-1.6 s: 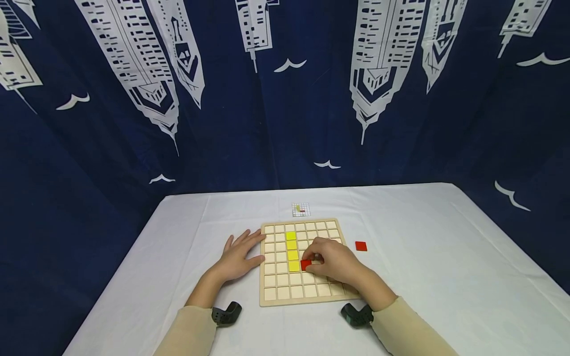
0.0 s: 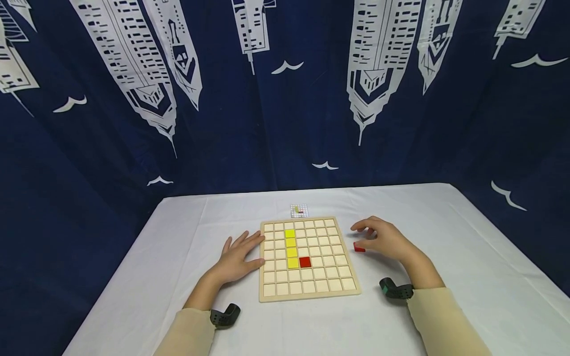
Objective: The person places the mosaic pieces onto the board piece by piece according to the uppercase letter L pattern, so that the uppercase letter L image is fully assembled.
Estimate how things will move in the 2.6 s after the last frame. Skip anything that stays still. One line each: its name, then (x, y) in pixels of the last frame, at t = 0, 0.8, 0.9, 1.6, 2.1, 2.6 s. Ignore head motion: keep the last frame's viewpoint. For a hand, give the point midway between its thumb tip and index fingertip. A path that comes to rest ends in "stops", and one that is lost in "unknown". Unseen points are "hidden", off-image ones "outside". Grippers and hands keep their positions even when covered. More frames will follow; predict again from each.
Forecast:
red square mosaic tile: (360, 247) (359, 246) (358, 245) (354, 243) (341, 245) (325, 255)
right hand: (360, 237) (363, 247) (363, 246) (358, 243) (344, 247) (329, 258)

